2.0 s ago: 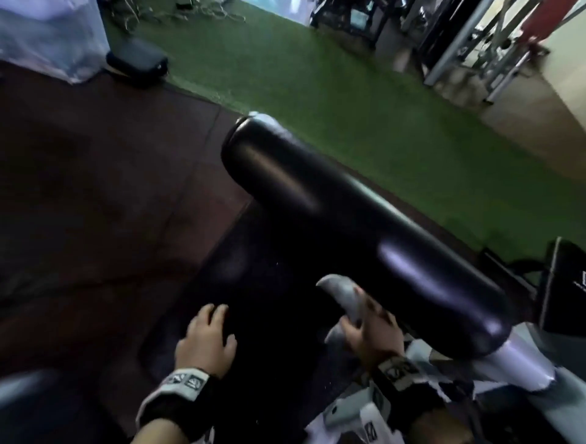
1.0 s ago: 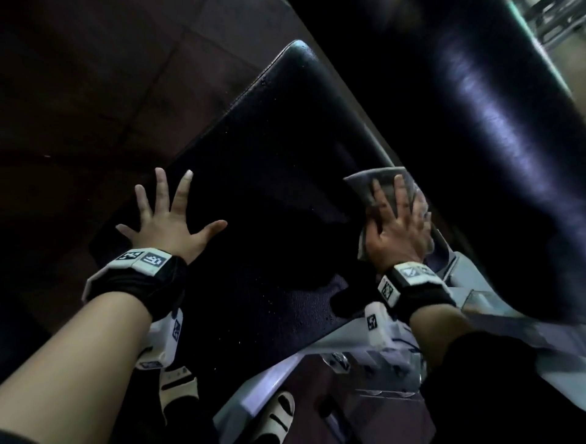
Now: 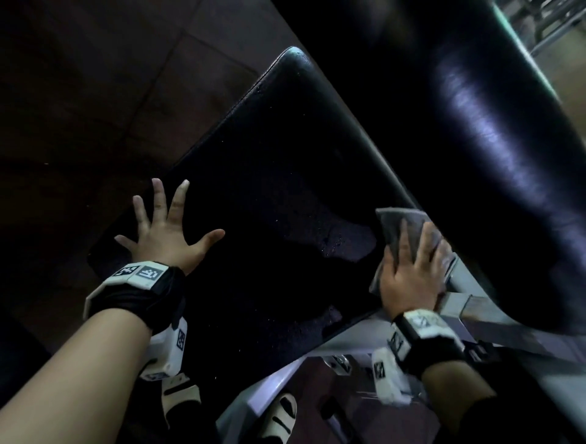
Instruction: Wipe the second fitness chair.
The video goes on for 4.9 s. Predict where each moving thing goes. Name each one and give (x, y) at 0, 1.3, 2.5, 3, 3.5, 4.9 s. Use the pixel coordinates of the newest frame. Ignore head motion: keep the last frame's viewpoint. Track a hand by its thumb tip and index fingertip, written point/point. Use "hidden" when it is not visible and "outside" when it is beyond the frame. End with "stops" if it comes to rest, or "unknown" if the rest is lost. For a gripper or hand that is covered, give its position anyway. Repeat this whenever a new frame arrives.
grey cleaning cloth: (408, 245) (402, 246) (368, 192) (318, 157) (350, 149) (268, 115)
left hand: (224, 233)/(187, 183) (224, 230)/(186, 182) (223, 229)/(185, 180) (223, 228)/(184, 181) (223, 229)/(184, 181) (205, 223)/(152, 186)
right hand: (384, 249)/(400, 224) (375, 242)/(394, 219) (348, 199)/(354, 176) (292, 176)/(290, 148) (342, 146)/(350, 120) (250, 138)/(235, 115)

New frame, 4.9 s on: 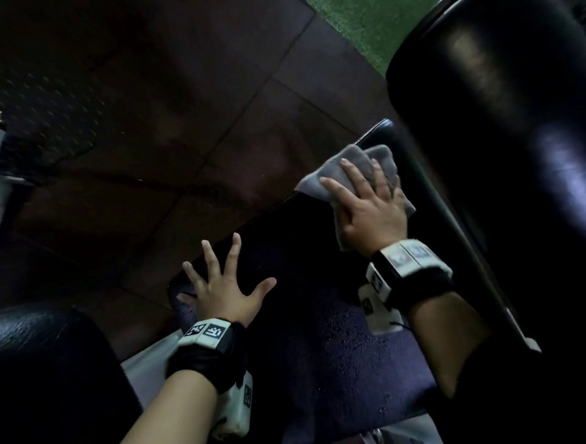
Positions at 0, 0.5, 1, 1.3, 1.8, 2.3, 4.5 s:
grey cleaning cloth: (355, 185) (366, 152) (387, 153) (340, 177) (341, 192) (299, 240) (277, 272)
left hand: (275, 277)/(235, 234) (274, 277)/(234, 235) (275, 277)/(234, 234) (276, 276)/(235, 234) (377, 201)/(348, 154) (338, 243)/(306, 208) (315, 275)/(295, 234)
right hand: (333, 204)/(322, 180) (336, 159)/(333, 138) (383, 152)/(389, 123) (312, 195)/(301, 173) (413, 260)/(429, 231) (420, 268)/(422, 252) (429, 273)/(432, 249)

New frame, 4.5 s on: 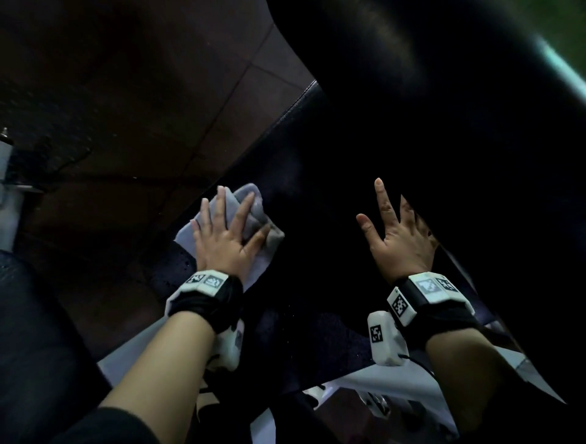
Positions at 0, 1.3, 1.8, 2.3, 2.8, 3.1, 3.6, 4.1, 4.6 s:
grey cleaning cloth: (231, 231) (326, 318) (364, 279) (302, 280) (330, 325) (319, 287) (304, 312) (244, 312) (273, 365)
left hand: (267, 230)/(249, 195) (230, 253)/(216, 218) (229, 255)/(212, 218) (229, 255)/(214, 217) (229, 255)/(215, 218) (270, 257)/(254, 221) (351, 349)/(321, 297) (294, 318)/(254, 288) (326, 360)/(278, 346)
right hand: (370, 212)/(379, 192) (302, 352)/(288, 320) (337, 304)/(332, 268) (282, 305)/(268, 276) (307, 360)/(293, 322) (290, 309)/(289, 275) (392, 251)/(409, 216) stops

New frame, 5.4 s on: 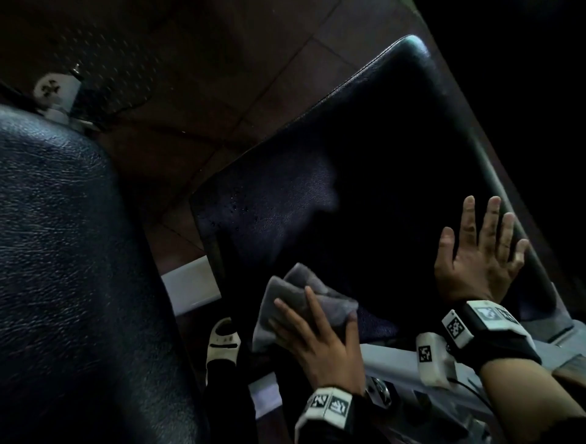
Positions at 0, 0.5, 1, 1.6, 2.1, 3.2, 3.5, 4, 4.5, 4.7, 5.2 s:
grey cleaning cloth: (300, 309) (254, 311) (279, 194) (233, 232) (209, 197) (208, 198) (266, 110) (375, 67) (386, 50) (325, 92) (338, 84)
left hand: (354, 315)/(308, 291) (303, 304)/(256, 291) (333, 203)/(295, 171) (279, 225)/(241, 213) (234, 182)/(208, 177) (225, 207)/(193, 182) (280, 133)/(238, 94) (383, 73)/(374, 47) (386, 47)/(381, 42) (338, 93)/(339, 76) (347, 85)/(352, 71)
right hand: (448, 233)/(472, 199) (447, 233)/(473, 198) (447, 233)/(473, 199) (449, 233)/(476, 200) (449, 233)/(476, 200) (440, 217)/(466, 188) (379, 179)/(431, 142) (382, 173)/(432, 140) (384, 171)/(435, 140) (376, 171)/(429, 132) (370, 171)/(420, 138)

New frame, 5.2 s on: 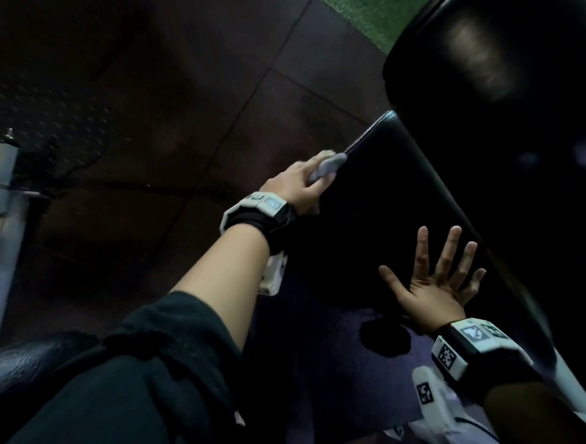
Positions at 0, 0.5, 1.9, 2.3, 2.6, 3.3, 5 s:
grey cleaning cloth: (325, 170) (278, 203) (222, 362) (249, 401) (321, 327) (341, 309) (341, 437)
left hand: (337, 176)/(336, 154) (283, 202)/(282, 195) (233, 361)/(203, 356) (261, 402)/(234, 393) (361, 336)/(330, 296) (283, 333)/(286, 282) (320, 373)/(332, 314)
right hand: (374, 266)/(416, 224) (377, 270)/(415, 226) (379, 275)/(418, 230) (381, 276)/(420, 230) (399, 285)/(422, 244) (309, 341)/(327, 303) (329, 429)/(377, 422)

